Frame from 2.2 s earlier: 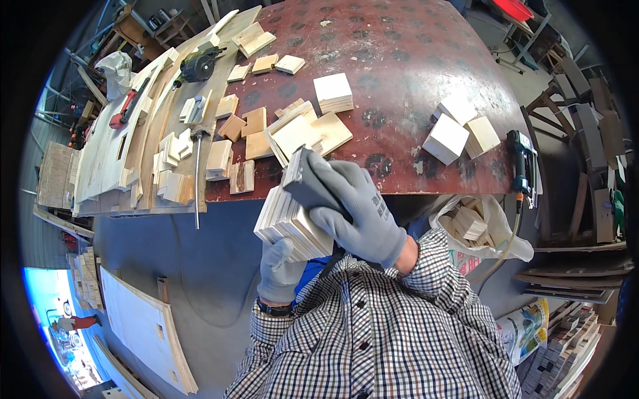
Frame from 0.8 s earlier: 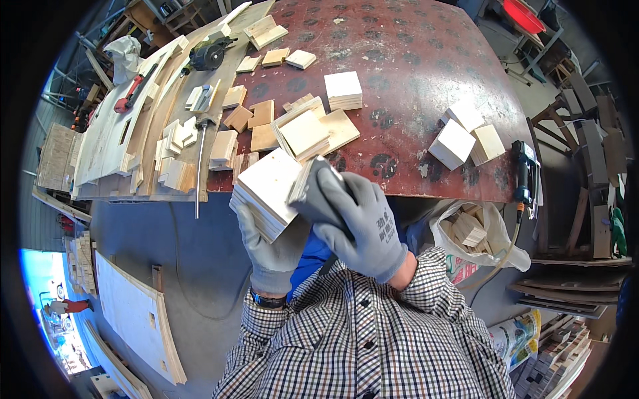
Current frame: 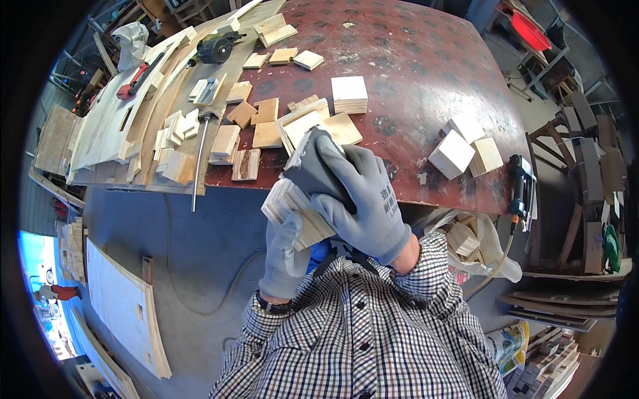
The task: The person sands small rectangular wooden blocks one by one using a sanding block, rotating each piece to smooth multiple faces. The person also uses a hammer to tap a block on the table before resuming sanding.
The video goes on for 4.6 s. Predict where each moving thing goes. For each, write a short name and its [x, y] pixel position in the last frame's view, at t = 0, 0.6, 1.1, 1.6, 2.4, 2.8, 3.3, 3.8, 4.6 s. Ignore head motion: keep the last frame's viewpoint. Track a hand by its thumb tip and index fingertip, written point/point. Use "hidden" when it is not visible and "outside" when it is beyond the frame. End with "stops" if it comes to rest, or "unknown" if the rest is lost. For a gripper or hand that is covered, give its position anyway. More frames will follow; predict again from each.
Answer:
layered plywood cube: [294, 212] [305, 211] [319, 226] [321, 225] [303, 199] [296, 207] [295, 202] [303, 213] [296, 213]
dark sandpaper-wrapped sanding block: [316, 170] [343, 185] [361, 169] [353, 211] [342, 235] [334, 207] [343, 226] [367, 152] [335, 182]
left hand: [287, 224]/[300, 194] [317, 241]/[273, 184] [334, 260]/[289, 193] [307, 226]/[264, 168] [291, 208]/[277, 178] [294, 210]/[275, 182] [285, 200]/[265, 179] [284, 208]/[270, 183] [268, 212]/[284, 189]
right hand: [321, 201]/[330, 143] [347, 214]/[339, 160] [358, 190]/[361, 151] [339, 243]/[351, 195] [343, 259]/[336, 222] [342, 232]/[342, 186] [339, 251]/[333, 224] [357, 188]/[370, 137] [342, 221]/[348, 158]

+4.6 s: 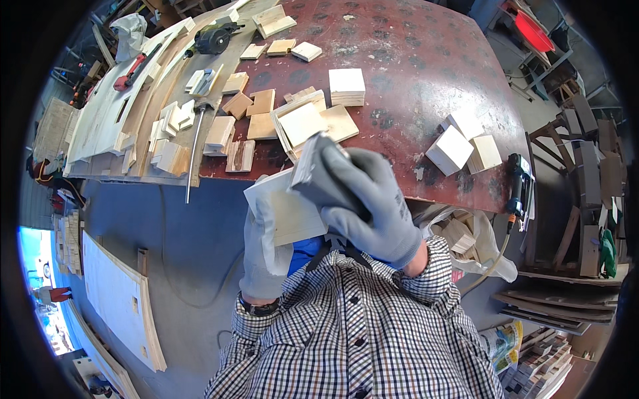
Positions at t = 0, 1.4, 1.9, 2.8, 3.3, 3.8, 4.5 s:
layered plywood cube: [287, 207] [262, 178] [267, 182] [276, 187] [296, 195] [286, 187] [295, 203]
dark sandpaper-wrapped sanding block: [326, 177] [332, 198] [335, 191] [330, 173] [340, 204] [354, 197] [323, 183]
left hand: [257, 207]/[275, 184] [241, 196]/[264, 173] [235, 198]/[268, 174] [237, 201]/[278, 172] [279, 223]/[278, 189] [304, 217]/[247, 178] [318, 224]/[277, 190]
right hand: [332, 216]/[340, 152] [328, 229]/[337, 185] [332, 220]/[346, 173] [329, 202]/[341, 161] [353, 202]/[332, 187] [357, 231]/[373, 175] [324, 219]/[337, 161]

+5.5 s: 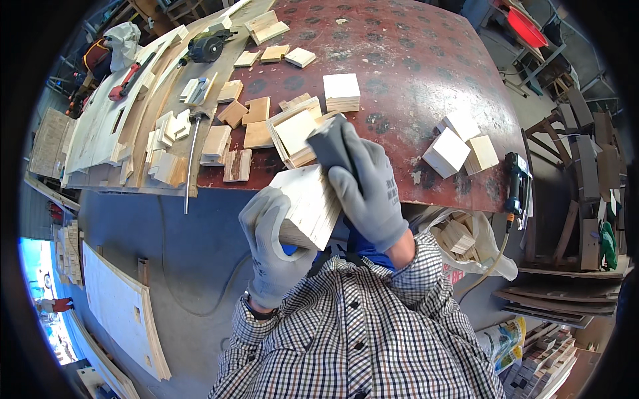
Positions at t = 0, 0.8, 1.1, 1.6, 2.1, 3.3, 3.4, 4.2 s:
layered plywood cube: [306, 206] [328, 221] [324, 238] [320, 230] [300, 203] [278, 206] [274, 204] [257, 198]
dark sandpaper-wrapped sanding block: [333, 152] [357, 183] [348, 188] [352, 175] [357, 188] [340, 226] [340, 230] [354, 203]
left hand: [318, 233]/[280, 200] [333, 261]/[281, 186] [336, 272]/[291, 191] [332, 265]/[280, 186] [319, 225]/[270, 175] [251, 207]/[275, 186] [241, 204]/[271, 184] [211, 206]/[250, 171]
right hand: [333, 177]/[345, 133] [377, 193]/[347, 174] [365, 200]/[345, 167] [360, 203]/[353, 155] [351, 230]/[375, 166] [344, 263]/[348, 207] [349, 267]/[350, 214] [358, 243]/[371, 178]

